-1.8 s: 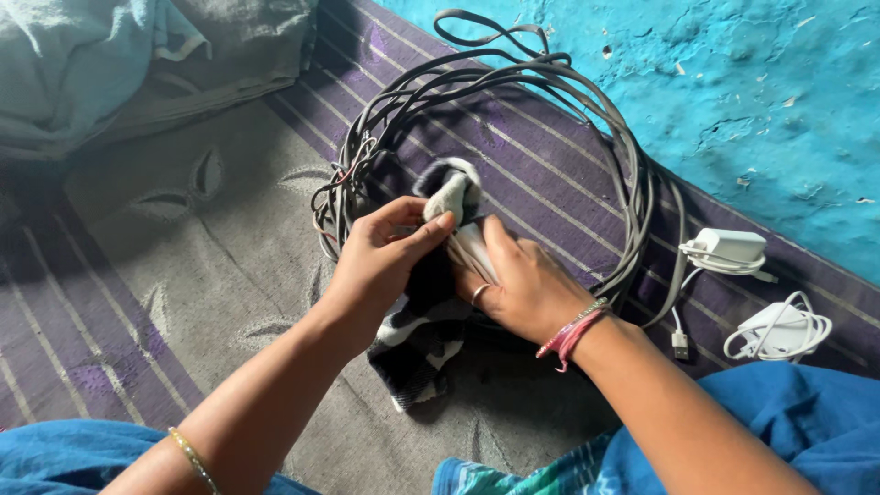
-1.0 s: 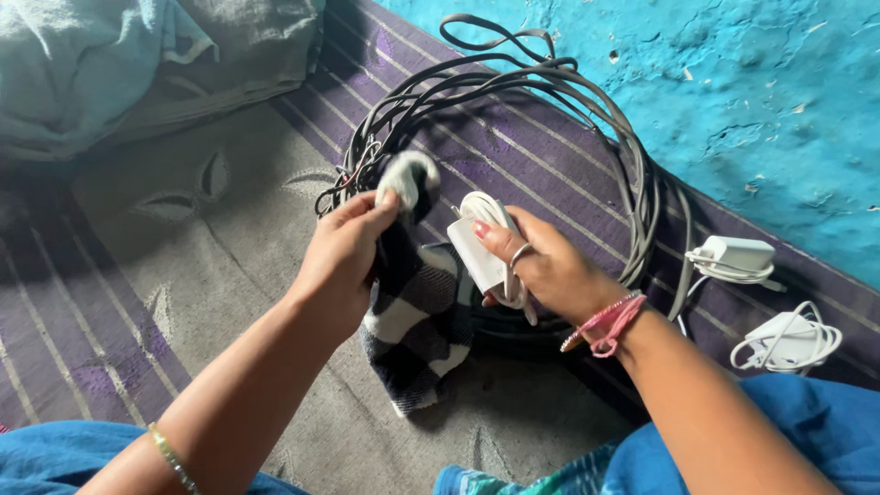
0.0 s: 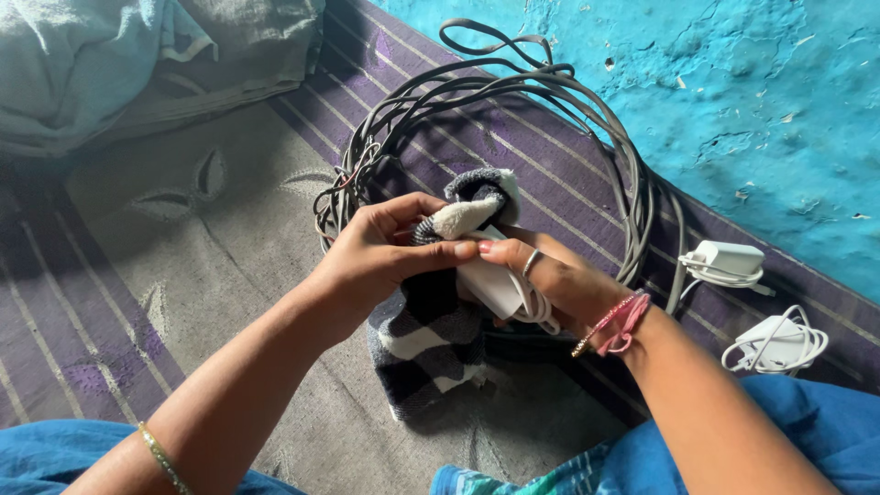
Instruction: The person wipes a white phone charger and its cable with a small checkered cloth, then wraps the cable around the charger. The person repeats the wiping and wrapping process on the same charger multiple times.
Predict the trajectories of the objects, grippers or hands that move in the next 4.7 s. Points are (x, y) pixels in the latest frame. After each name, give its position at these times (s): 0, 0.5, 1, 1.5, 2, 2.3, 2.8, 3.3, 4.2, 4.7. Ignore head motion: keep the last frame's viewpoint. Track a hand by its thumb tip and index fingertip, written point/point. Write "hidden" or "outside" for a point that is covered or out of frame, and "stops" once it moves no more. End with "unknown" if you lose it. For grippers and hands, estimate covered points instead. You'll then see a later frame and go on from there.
white phone charger with cable: (495, 282) (497, 275) (518, 244) (501, 285) (500, 259) (509, 250) (491, 269) (489, 271) (489, 254) (464, 240)
black and white checkered cloth: (429, 313) (430, 315) (428, 294) (435, 314) (437, 315) (442, 286) (442, 309) (436, 308) (445, 323) (429, 332)
left hand: (469, 250)/(467, 230) (469, 227)/(463, 233) (403, 186)/(436, 199) (464, 249)/(469, 241) (443, 240)/(454, 238) (457, 220)/(459, 204) (464, 245)/(459, 233) (459, 239)/(451, 229) (482, 245)/(457, 224) (438, 222)/(447, 222)
right hand: (492, 245)/(471, 254) (487, 220)/(468, 261) (527, 200)/(503, 223) (484, 239)/(466, 256) (505, 210)/(478, 233) (529, 207)/(505, 233) (500, 219)/(474, 237) (496, 225)/(474, 246) (515, 200)/(485, 218) (496, 250)/(480, 224)

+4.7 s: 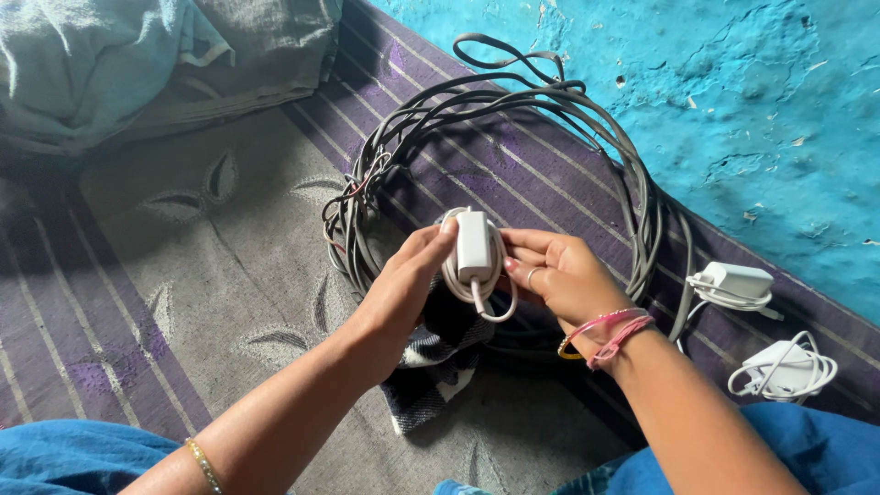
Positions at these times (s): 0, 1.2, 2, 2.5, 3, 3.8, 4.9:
white phone charger with cable: (474, 252) (505, 267) (518, 255) (519, 245) (498, 264) (502, 263) (542, 310)
black and white checkered cloth: (437, 344) (426, 309) (472, 334) (461, 326) (454, 333) (439, 302) (466, 285)
left hand: (450, 234)/(457, 234) (416, 214)/(418, 191) (500, 294)/(484, 281) (478, 262)/(485, 278) (477, 272)/(477, 282) (461, 243)/(457, 220) (513, 315)/(512, 289)
right hand: (506, 263)/(490, 236) (516, 223)/(487, 251) (541, 228)/(517, 224) (544, 216)/(520, 213) (519, 224)/(489, 230) (530, 257)/(502, 235) (535, 240)/(509, 226)

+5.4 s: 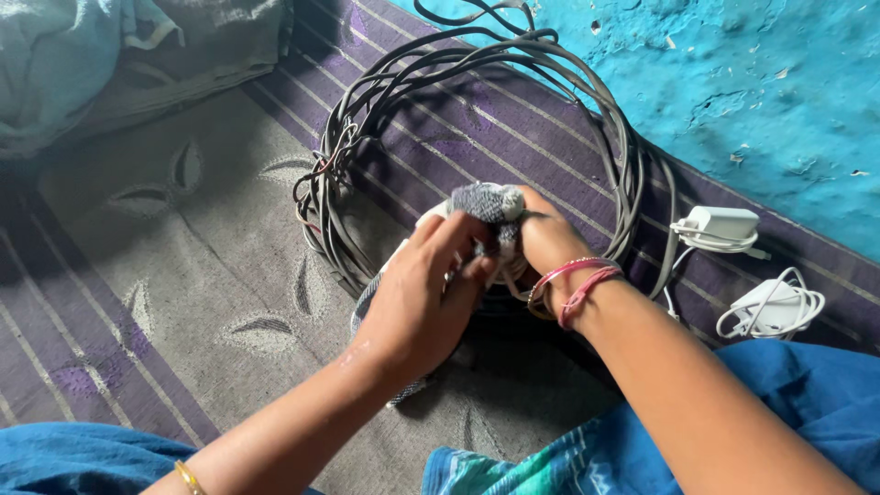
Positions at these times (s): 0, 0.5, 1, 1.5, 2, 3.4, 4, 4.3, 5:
white phone charger with cable: (513, 269) (485, 245) (492, 220) (479, 246) (475, 236) (466, 244) (474, 251) (459, 245) (416, 200)
black and white checkered cloth: (454, 247) (424, 303) (422, 294) (430, 292) (415, 274) (393, 334) stops
left hand: (486, 264)/(478, 241) (462, 232)/(452, 210) (431, 218)/(431, 207) (456, 239)/(427, 233) (424, 204)/(414, 192) (435, 201)/(433, 184) (468, 227)/(433, 207) (456, 222)/(420, 197) (397, 175)/(385, 164)
right hand: (511, 216)/(481, 202) (499, 226)/(470, 203) (502, 196)/(496, 195) (471, 203)/(461, 208) (474, 208)/(466, 205) (474, 201)/(449, 209) (485, 187)/(455, 216) (486, 187)/(460, 223) (503, 228)/(489, 206)

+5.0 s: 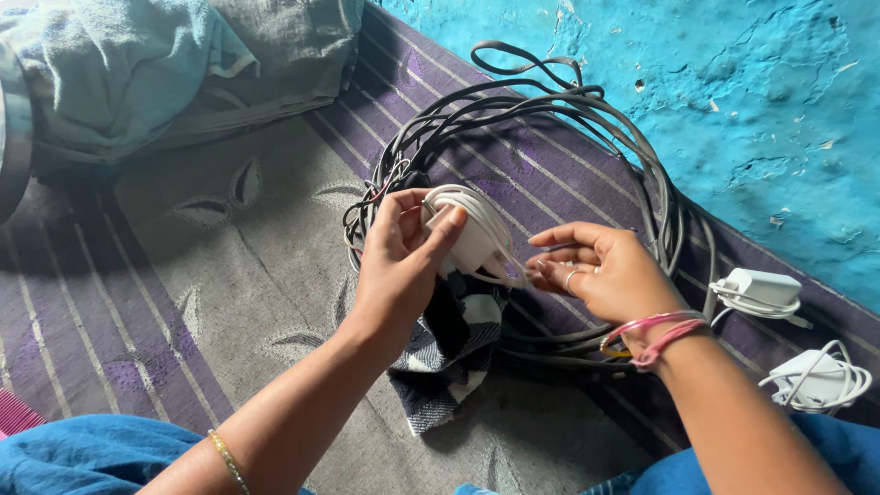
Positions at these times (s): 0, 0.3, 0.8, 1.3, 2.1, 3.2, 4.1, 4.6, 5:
white phone charger with cable: (470, 237) (465, 239) (470, 261) (478, 244) (500, 258) (506, 272) (504, 276) (494, 273) (490, 272)
left hand: (457, 213)/(443, 200) (429, 211)/(445, 219) (439, 232)/(456, 240) (439, 220)/(466, 226) (472, 231)/(488, 219) (504, 246)/(488, 216) (525, 269)/(483, 224) (506, 251)/(468, 223) (509, 255)/(473, 228)
right hand: (547, 268)/(533, 246) (573, 231)/(567, 191) (554, 228)/(538, 200) (574, 222)/(568, 204) (580, 210)/(591, 176) (538, 243)/(526, 242) (536, 249)/(523, 247) (526, 264)/(517, 216) (517, 272)/(512, 228)

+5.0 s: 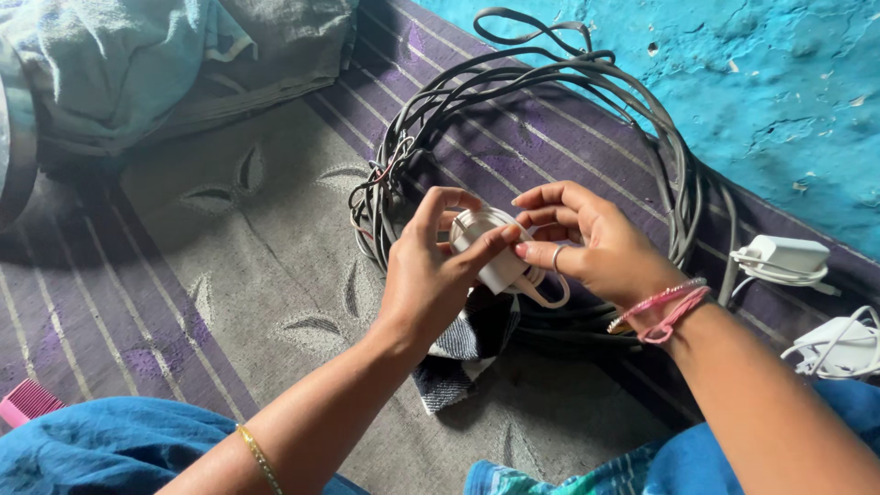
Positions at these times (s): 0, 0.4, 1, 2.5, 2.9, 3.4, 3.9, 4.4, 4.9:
left hand: (513, 234)/(476, 208) (493, 218)/(471, 198) (500, 233)/(482, 191) (503, 232)/(473, 203) (496, 227)/(488, 208) (494, 225)/(488, 216) (496, 226)/(486, 214) (491, 225)/(471, 218) (510, 243)/(484, 237)
right hand: (523, 252)/(516, 208) (539, 233)/(524, 228) (519, 240)/(508, 241) (516, 257)/(509, 243) (534, 246)/(525, 215) (505, 258)/(514, 213) (511, 240)/(512, 212) (518, 238)/(530, 222) (515, 245)/(529, 221)

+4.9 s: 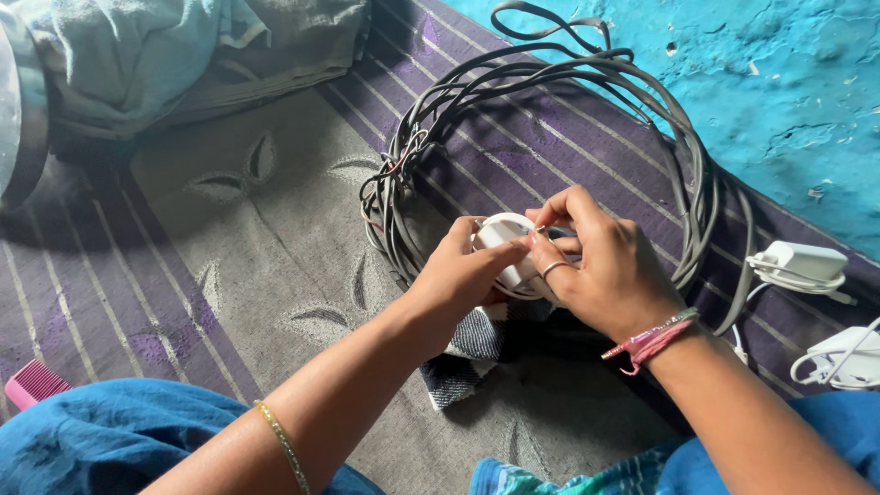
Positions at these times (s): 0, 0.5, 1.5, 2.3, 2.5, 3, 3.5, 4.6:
white phone charger with cable: (510, 256) (508, 248) (526, 262) (544, 262) (550, 250) (536, 244) (545, 237) (527, 273)
left hand: (528, 237)/(500, 231) (528, 244)/(484, 212) (549, 278)/(534, 239) (538, 252)/(530, 222) (540, 242)/(530, 229) (522, 225)/(524, 234) (534, 238)/(513, 231) (535, 251)/(521, 218)
right hand: (534, 240)/(549, 216) (541, 232)/(550, 225) (535, 225)/(551, 227) (542, 210)/(530, 221) (546, 213)/(554, 200) (545, 219)/(556, 193) (540, 232)/(555, 197) (530, 277)/(507, 223)

